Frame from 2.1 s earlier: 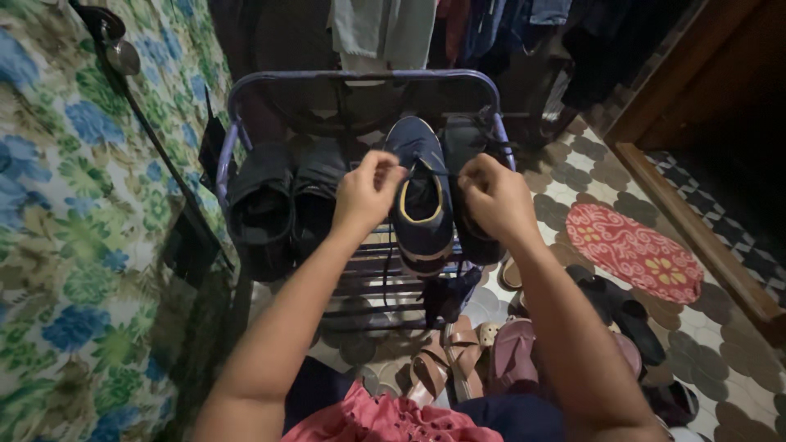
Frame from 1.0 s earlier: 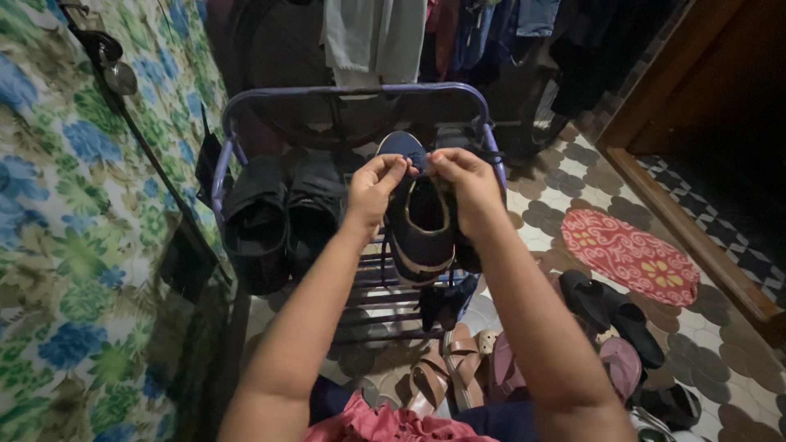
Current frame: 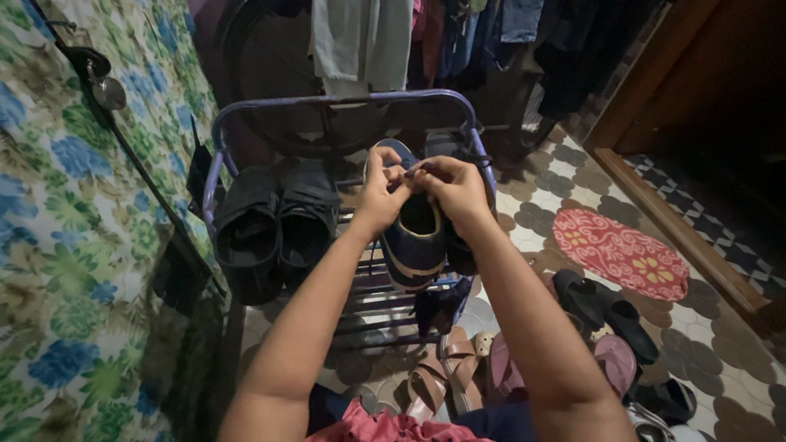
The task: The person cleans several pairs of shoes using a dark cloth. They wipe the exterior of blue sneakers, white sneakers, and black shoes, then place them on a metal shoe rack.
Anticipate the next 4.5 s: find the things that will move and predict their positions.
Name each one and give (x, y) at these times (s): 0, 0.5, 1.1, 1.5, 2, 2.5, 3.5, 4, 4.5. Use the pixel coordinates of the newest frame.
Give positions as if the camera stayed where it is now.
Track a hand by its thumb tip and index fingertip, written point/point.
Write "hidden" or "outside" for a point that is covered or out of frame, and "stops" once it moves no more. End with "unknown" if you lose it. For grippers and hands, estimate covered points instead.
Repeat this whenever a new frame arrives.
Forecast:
left hand: (412, 182)/(400, 163) (406, 181)/(411, 167) (405, 177)/(417, 166) (401, 169)/(401, 168) (399, 167)/(406, 160) (396, 165)/(393, 167) (410, 172)/(412, 175) (408, 167)/(415, 168) (407, 165)/(415, 165)
right hand: (417, 175)/(412, 170) (424, 191)/(417, 176) (424, 184)/(424, 174) (428, 177)/(431, 169) (437, 184)/(438, 174) (437, 191)/(443, 187) (440, 181)/(446, 183) (431, 174)/(438, 180) (436, 162)/(429, 164)

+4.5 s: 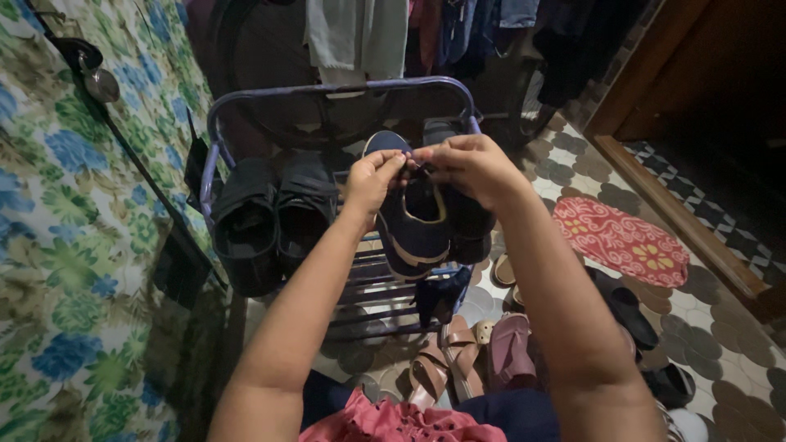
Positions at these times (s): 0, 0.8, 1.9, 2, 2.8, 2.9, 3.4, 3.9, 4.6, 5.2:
navy blue sneaker with yellow trim: (411, 205) (413, 208) (407, 210) (407, 210) (408, 206) (408, 205) (408, 206) (407, 205) (397, 190) (400, 198)
left hand: (401, 157)/(409, 157) (412, 170)/(393, 155) (402, 158)/(412, 152) (404, 162)/(412, 156) (390, 145)/(388, 147) (385, 148)/(383, 151) (407, 156)/(404, 154) (401, 151)/(397, 153) (390, 178)/(371, 167) (434, 260)/(377, 208)
right hand: (430, 152)/(424, 155) (417, 161)/(413, 154) (418, 175)/(411, 162) (417, 176)/(412, 167) (424, 175)/(428, 165) (428, 179)/(431, 172) (428, 181)/(433, 172) (432, 188)/(430, 186) (402, 254)/(428, 210) (450, 226)/(477, 191)

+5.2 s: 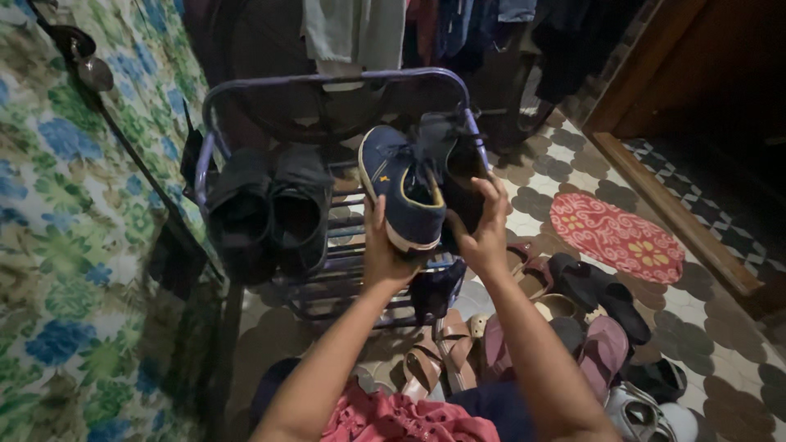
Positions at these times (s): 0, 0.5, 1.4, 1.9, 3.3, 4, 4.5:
black lace-up shoe: (241, 215) (241, 215) (234, 207) (290, 159) (336, 189) stops
black lace-up shoe: (300, 210) (300, 210) (298, 203) (344, 205) (335, 246) stops
white velcro sneaker: (636, 415) (636, 415) (636, 415) (636, 415) (636, 415) (636, 415) (621, 398)
left hand: (433, 249)/(378, 197) (433, 253)/(377, 198) (256, 255)/(234, 243) (306, 207)/(284, 193) (505, 277)/(527, 288) (535, 289)/(552, 299) (526, 309)/(536, 319)
right hand: (449, 216)/(476, 182) (451, 216)/(479, 174) (295, 259)/(290, 235) (342, 253)/(341, 241) (532, 322)/(533, 293) (584, 384)/(614, 379) (611, 408)/(625, 402)

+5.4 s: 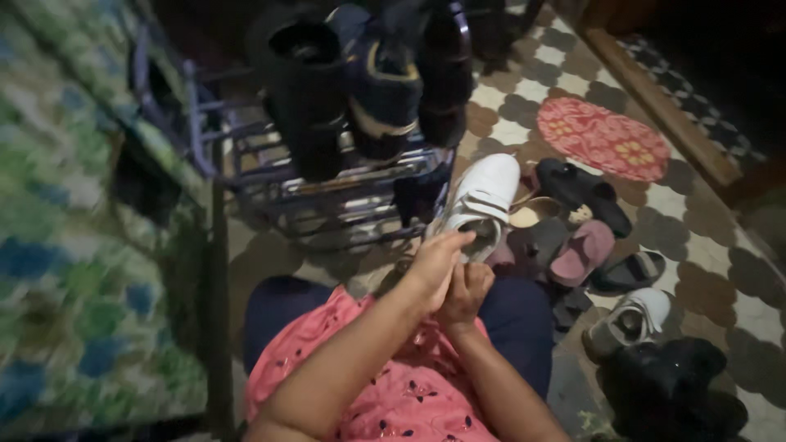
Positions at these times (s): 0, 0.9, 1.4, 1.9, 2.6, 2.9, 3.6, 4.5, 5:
white velcro sneaker: (479, 209) (357, 225) (371, 224) (410, 237) (395, 253) (404, 229) (411, 200) (420, 222) (481, 175)
dark navy cloth: (420, 190) (420, 190) (427, 176) (420, 225) (474, 196) (440, 205) (433, 284) (466, 220) (526, 175)
left hand: (471, 230)/(474, 233) (349, 233)/(348, 228) (348, 229)/(364, 219) (408, 265)/(412, 251) (411, 251)/(430, 237) (380, 231)/(401, 219) (398, 214)/(415, 203) (453, 240)/(463, 234) (464, 193)/(479, 182)
right hand: (443, 271)/(453, 258) (439, 207)/(448, 193) (439, 180)/(439, 179) (396, 277)/(392, 253) (463, 231)/(466, 199) (430, 265)/(423, 230) (438, 283)/(441, 265) (483, 237)/(475, 219) (511, 190)/(533, 166)

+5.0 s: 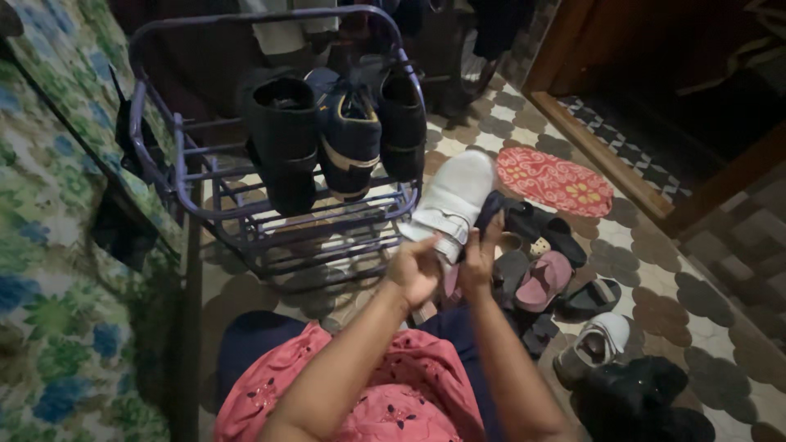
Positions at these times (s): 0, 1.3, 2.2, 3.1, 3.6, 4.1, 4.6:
white velcro sneaker: (447, 211) (444, 222) (464, 235) (427, 267) (451, 260) (467, 258) (420, 248)
dark navy cloth: (489, 215) (471, 273) (469, 323) (451, 254) (417, 266) (431, 259) (431, 244)
left hand: (435, 230)/(449, 221) (422, 210)/(455, 211) (426, 231)/(466, 224) (438, 302)/(440, 286) (434, 305)/(432, 278) (431, 307)/(432, 281) (429, 283)/(431, 267)
right hand: (477, 229)/(496, 209) (437, 294)/(456, 265) (434, 330)/(436, 301) (465, 256)/(454, 226) (392, 284)/(377, 257) (465, 270)/(485, 237) (428, 284)/(428, 243)

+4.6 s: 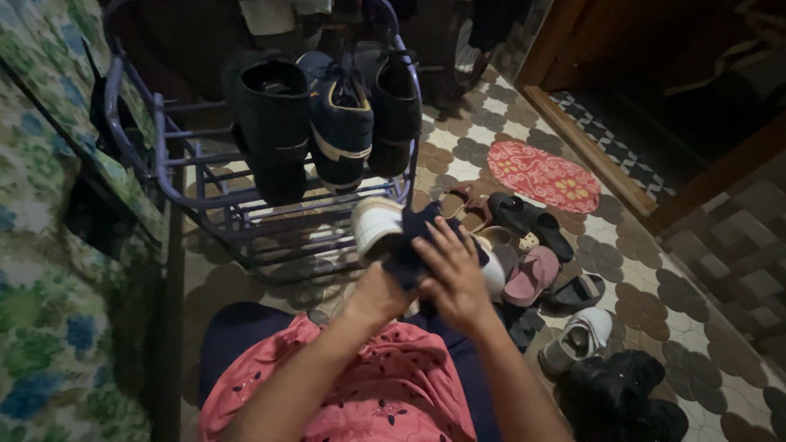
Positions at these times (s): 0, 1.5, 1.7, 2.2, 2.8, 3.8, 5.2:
white velcro sneaker: (418, 246) (192, 141) (205, 141) (201, 138) (187, 133) stops
white velcro sneaker: (577, 340) (577, 340) (577, 340) (577, 340) (577, 340) (560, 331) (399, 260)
dark navy cloth: (430, 243) (331, 322) (337, 303) (341, 284) (441, 263) (416, 285) hidden
left hand: (425, 281)/(428, 265) (219, 146)/(218, 144) (233, 134)/(224, 128) (230, 121)/(215, 126) (436, 253)/(452, 240) (416, 265)/(415, 256) (386, 274)/(416, 281)
right hand: (426, 284)/(426, 241) (312, 314)/(300, 312) (318, 293)/(310, 291) (328, 276)/(319, 269) (472, 249)/(457, 239) (539, 348)/(549, 349) (411, 322)/(429, 292)

